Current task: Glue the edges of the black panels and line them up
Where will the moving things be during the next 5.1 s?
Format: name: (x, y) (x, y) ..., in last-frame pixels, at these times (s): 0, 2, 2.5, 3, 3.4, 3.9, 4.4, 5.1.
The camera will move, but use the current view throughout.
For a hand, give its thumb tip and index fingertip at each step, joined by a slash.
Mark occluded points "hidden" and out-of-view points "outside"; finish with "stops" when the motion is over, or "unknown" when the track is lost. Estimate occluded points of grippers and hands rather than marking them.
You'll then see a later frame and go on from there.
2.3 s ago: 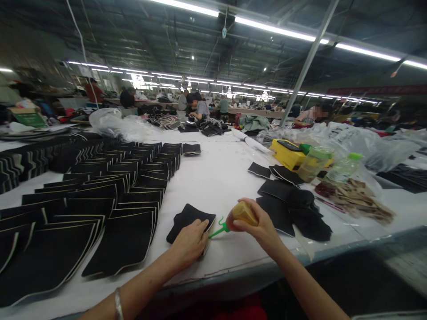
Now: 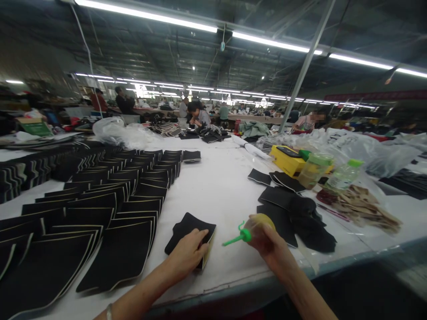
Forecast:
glue squeeze bottle with green nozzle: (259, 228) hidden hidden (298, 220) (296, 221) (301, 225) (315, 245) (314, 248)
small stack of black panels: (191, 236) (192, 157) stops
small stack of black panels: (260, 178) (260, 178) (263, 177) (248, 180) (221, 245) (220, 241) (220, 243) (213, 234)
left hand: (207, 243)/(211, 234) (197, 158)/(197, 160) (251, 172)/(248, 173) (237, 170)/(237, 171) (220, 221)/(224, 215) (236, 263)/(234, 247) (229, 267)/(233, 260) (221, 246)/(223, 247)

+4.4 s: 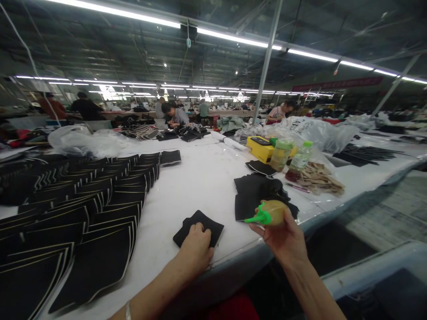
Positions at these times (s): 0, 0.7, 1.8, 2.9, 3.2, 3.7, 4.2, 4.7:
glue squeeze bottle with green nozzle: (272, 213) (271, 216) (237, 217) (237, 224) (235, 230) (231, 237) (240, 225) (241, 225)
small stack of black panels: (198, 231) (192, 224) stops
left hand: (210, 250)/(212, 243) (201, 234)/(204, 235) (204, 231)/(212, 224) stops
right hand: (283, 209)/(271, 201) (277, 213)/(270, 204) (227, 222)/(235, 202) (227, 230)/(234, 211) (226, 236)/(233, 216) (226, 240)/(232, 218) (232, 232)/(239, 211) (234, 230)/(240, 209)

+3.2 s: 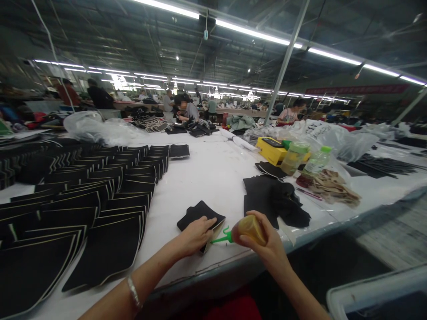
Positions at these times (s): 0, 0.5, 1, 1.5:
right hand: (240, 237)/(245, 216) (239, 241)/(245, 218) (245, 233)/(252, 213) (247, 231)/(254, 211)

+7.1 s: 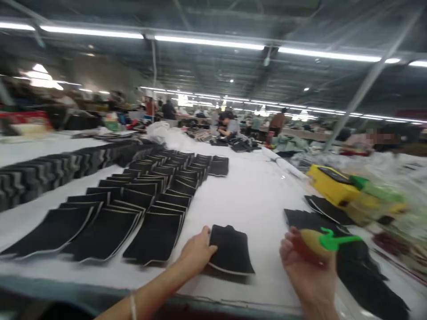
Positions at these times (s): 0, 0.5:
left hand: (216, 246)/(217, 234) (236, 272)/(237, 250)

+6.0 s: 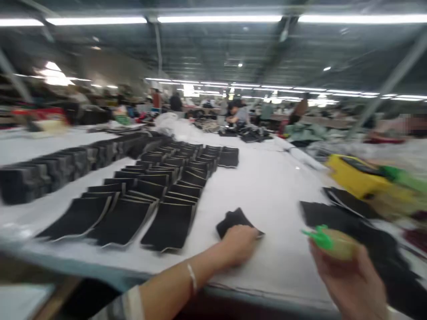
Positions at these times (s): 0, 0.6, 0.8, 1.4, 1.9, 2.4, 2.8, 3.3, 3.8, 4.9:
glue squeeze bottle with green nozzle: (335, 245) (324, 255) (317, 252) (314, 251) (313, 252) (318, 251) (312, 259) (305, 269) (315, 265) (315, 263)
left hand: (260, 241)/(260, 248) (260, 239)/(264, 250) (260, 239)/(265, 249) (257, 242)/(267, 242) (258, 242)/(267, 243) (261, 243)/(267, 245) (260, 243)/(266, 246) (260, 242)/(264, 246) (261, 242)/(265, 245) (261, 242)/(268, 245)
right hand: (358, 243)/(341, 235) (309, 252)/(328, 234) (300, 250)/(319, 231) (300, 247)/(316, 232) (302, 248)/(314, 234) (308, 249)/(318, 235) (303, 257)/(312, 241) (300, 268)/(305, 247) (304, 264)/(315, 246) (307, 258)/(315, 242)

